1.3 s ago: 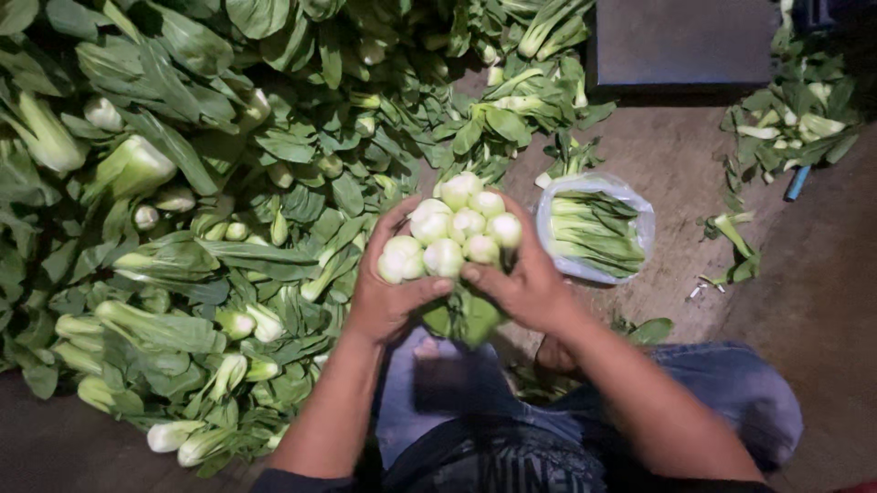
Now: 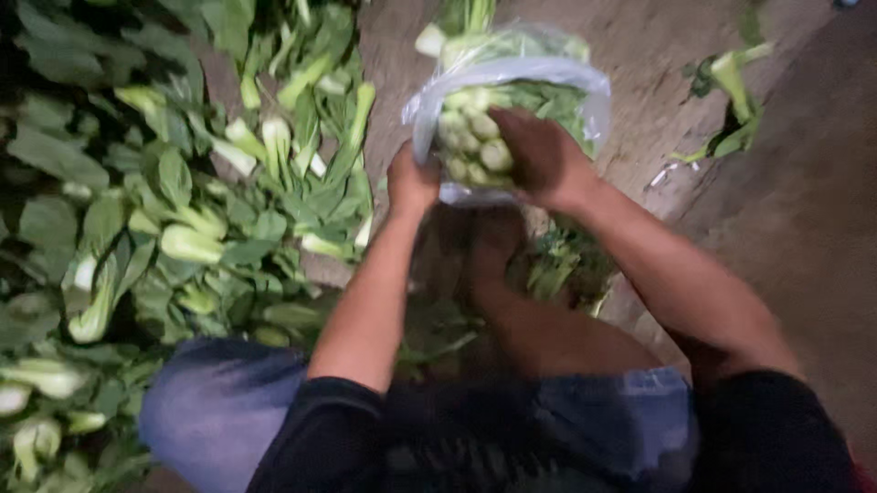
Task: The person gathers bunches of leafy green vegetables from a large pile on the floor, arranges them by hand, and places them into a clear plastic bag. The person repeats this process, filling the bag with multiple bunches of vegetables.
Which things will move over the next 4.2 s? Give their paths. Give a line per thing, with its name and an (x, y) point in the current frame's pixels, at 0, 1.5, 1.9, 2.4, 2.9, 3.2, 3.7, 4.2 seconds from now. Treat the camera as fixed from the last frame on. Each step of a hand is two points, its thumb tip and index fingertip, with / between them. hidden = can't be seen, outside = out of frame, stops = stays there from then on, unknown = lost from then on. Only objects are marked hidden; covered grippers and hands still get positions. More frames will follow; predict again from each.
clear plastic bag: (510, 116) (504, 130) (504, 137) (502, 145) (500, 142) (504, 141) (504, 148) (502, 154)
large bunch of bok choy: (500, 134) (474, 165) (473, 167) (472, 164) (479, 159) (484, 157) stops
left hand: (443, 150)/(431, 129) (436, 179)/(438, 164) (431, 169)/(425, 154) (434, 184)/(430, 178) (439, 161)/(428, 135) (440, 165)/(433, 149) (432, 187)/(422, 158) (437, 187)/(416, 162)
right hand: (506, 186)/(493, 112) (483, 197)/(467, 128) (480, 204)/(457, 126) (473, 193)/(470, 121) (481, 176)/(479, 118) (487, 179)/(477, 114) (460, 195)/(472, 106) (444, 191)/(481, 98)

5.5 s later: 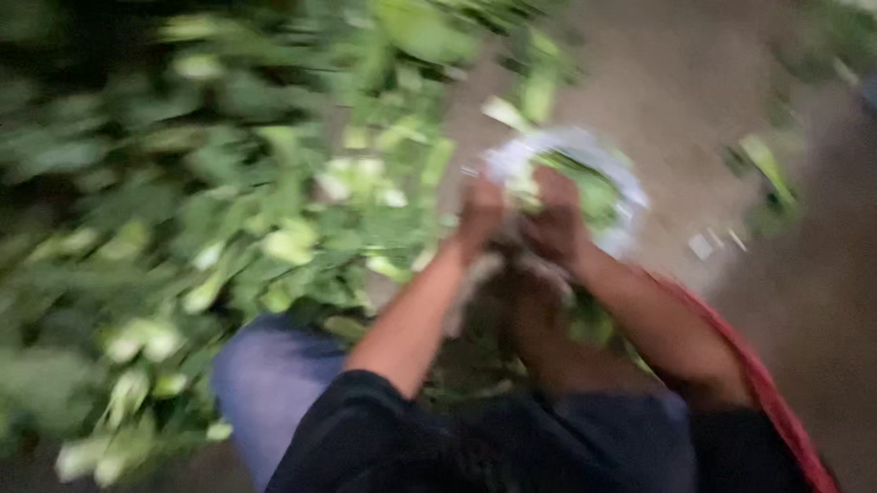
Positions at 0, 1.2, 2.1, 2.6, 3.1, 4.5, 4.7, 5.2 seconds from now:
clear plastic bag: (565, 194) (537, 206) stops
large bunch of bok choy: (565, 194) (544, 199) stops
small bunch of bok choy: hidden outside (387, 240) (86, 336) (298, 256) (198, 362) (215, 351) (381, 295)
left hand: (511, 164)/(507, 137) outside (52, 335)/outside (54, 362)/outside (90, 272)/(85, 263) (202, 411)/(123, 328) (218, 419)/(134, 312) (226, 333)/(210, 237)
right hand: (505, 210)/(515, 165) (323, 283)/(297, 230) (352, 232)/(349, 185) (110, 328)/(74, 255) (269, 277)/(261, 158) (248, 377)/(207, 257) (261, 389)/(256, 241) (375, 338)/(378, 200)

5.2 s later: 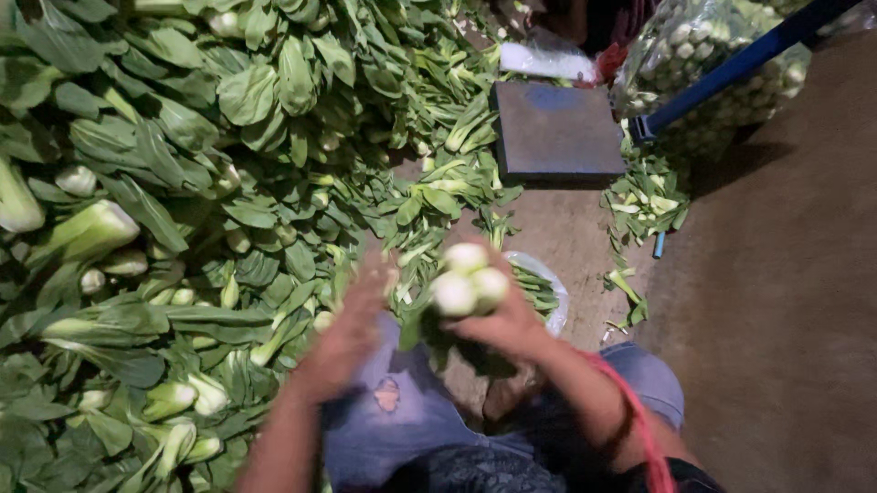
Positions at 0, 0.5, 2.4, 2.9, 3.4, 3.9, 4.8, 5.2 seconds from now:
clear plastic bag: (532, 293) (532, 293) (502, 309) (509, 308) (512, 309) (515, 306) (521, 298) (523, 291)
small bunch of bok choy: (466, 290) (523, 277) (536, 292) (505, 303) (507, 304) (510, 299) (531, 299) (538, 299)
left hand: (362, 327)/(356, 275) (187, 408)/(172, 373) (477, 273)/(476, 267) (487, 281)/(485, 272) (489, 272)/(491, 271) (496, 272)/(496, 270) (499, 265)/(501, 262) (513, 262)/(512, 249)
right hand: (458, 321)/(472, 241) (515, 301)/(540, 238) (540, 300)/(538, 263) (511, 313)/(501, 277) (514, 302)/(499, 281) (501, 291)/(503, 274) (499, 276)/(500, 276) (494, 275)/(494, 268)

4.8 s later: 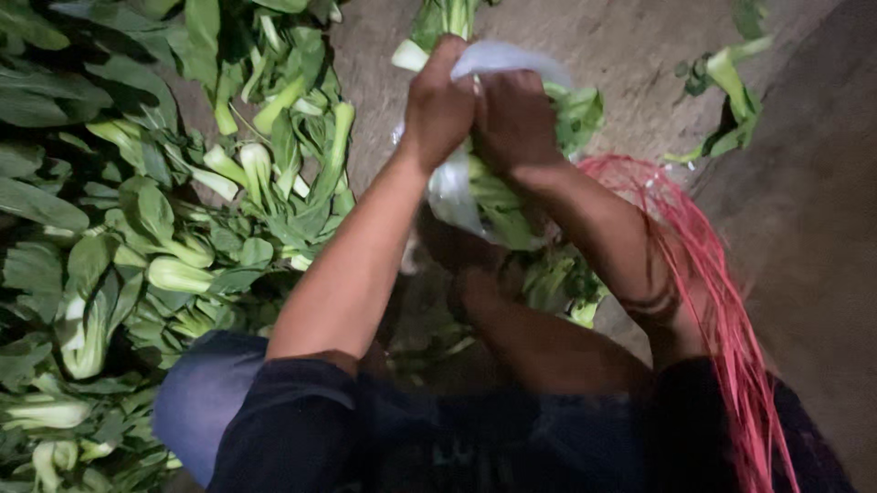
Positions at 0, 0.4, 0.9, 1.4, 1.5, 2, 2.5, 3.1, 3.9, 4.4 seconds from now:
clear plastic bag: (504, 144) (501, 147) (504, 146) (495, 146) (488, 141) (497, 146) (498, 109) (500, 167) (477, 68) (460, 0)
small bunch of bok choy: (534, 116) (544, 126) (519, 114) (519, 114) (514, 108) (520, 109) (531, 32) stops
left hand: (466, 61)/(472, 50) (490, 66)/(489, 26) (459, 67)/(457, 37) (427, 171)/(419, 152) (425, 164)/(412, 145) (434, 47)/(427, 47) outside (491, 306)/(512, 224) (429, 101)/(380, 88) (324, 22)/(319, 26)
right hand: (466, 89)/(471, 80) (449, 101)/(453, 76) (808, 275)/(801, 251) (582, 73)/(594, 52) (483, 98)/(497, 72) (441, 119)/(441, 57) (577, 98)/(601, 14) (635, 60)/(669, 20) (541, 58)/(546, 16) outside

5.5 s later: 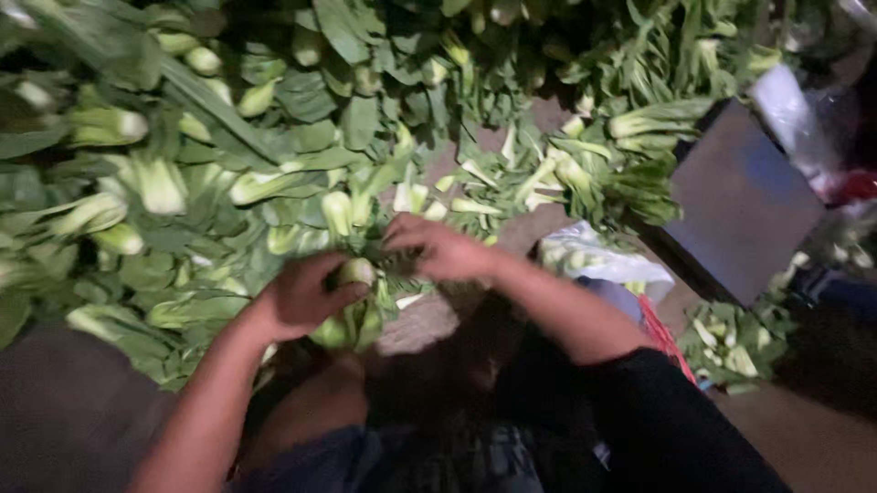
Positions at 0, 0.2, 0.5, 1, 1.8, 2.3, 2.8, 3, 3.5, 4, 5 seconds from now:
loose bunch of bok choy: (352, 294) (322, 290) (280, 301) (270, 303) (249, 326) (222, 349) (201, 356) (218, 336) (225, 365) (231, 406) (158, 440)
left hand: (359, 293)/(353, 264) (333, 290)/(312, 246) (287, 306)/(284, 263) (280, 314)/(265, 254) (269, 323)/(217, 280) (237, 352)/(183, 315) (221, 373)/(166, 308) (217, 367)/(166, 294) (232, 378)/(175, 333) (220, 426)/(230, 396) (164, 458)/(132, 414)
right hand: (406, 255)/(396, 233) (530, 167)/(551, 136) (521, 175)/(531, 137) (291, 295)/(273, 259) (261, 320)/(254, 279) (247, 304)/(221, 273) (278, 236)/(236, 204) (249, 299)/(229, 244) (241, 362)/(227, 305) (284, 266)/(264, 251) (350, 228)/(345, 198)

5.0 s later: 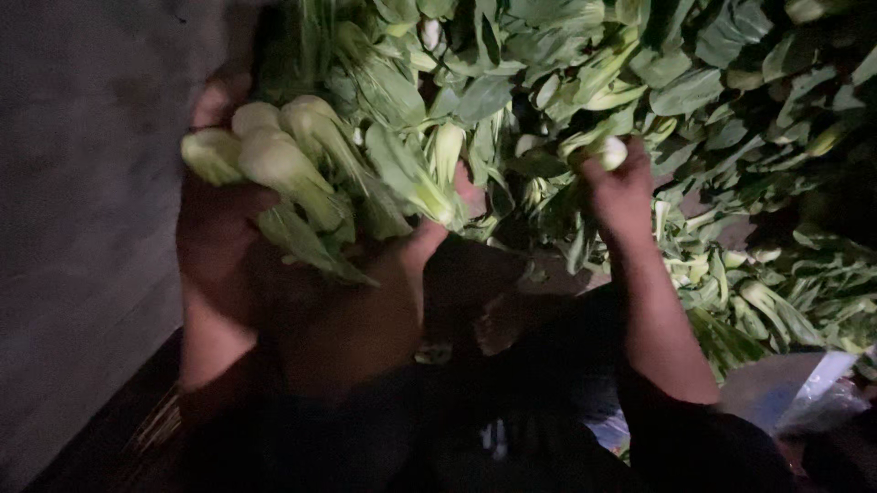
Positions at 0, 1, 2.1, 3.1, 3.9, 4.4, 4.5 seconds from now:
loose bunch of bok choy: (290, 171) (347, 153) (445, 172) (335, 186) (365, 192) (416, 166) (411, 155)
left hand: (289, 196)/(283, 119) (363, 197)/(327, 81) (443, 182)/(417, 97) (339, 205)/(357, 189) (362, 235)/(376, 204) (390, 203)/(401, 163) (391, 193)/(397, 154)
right hand: (569, 162)/(590, 134) (453, 210)/(471, 164) (476, 189)/(500, 127) (372, 205)/(367, 135) (523, 214)/(526, 197) (485, 204)/(506, 166) (471, 204)/(499, 157)

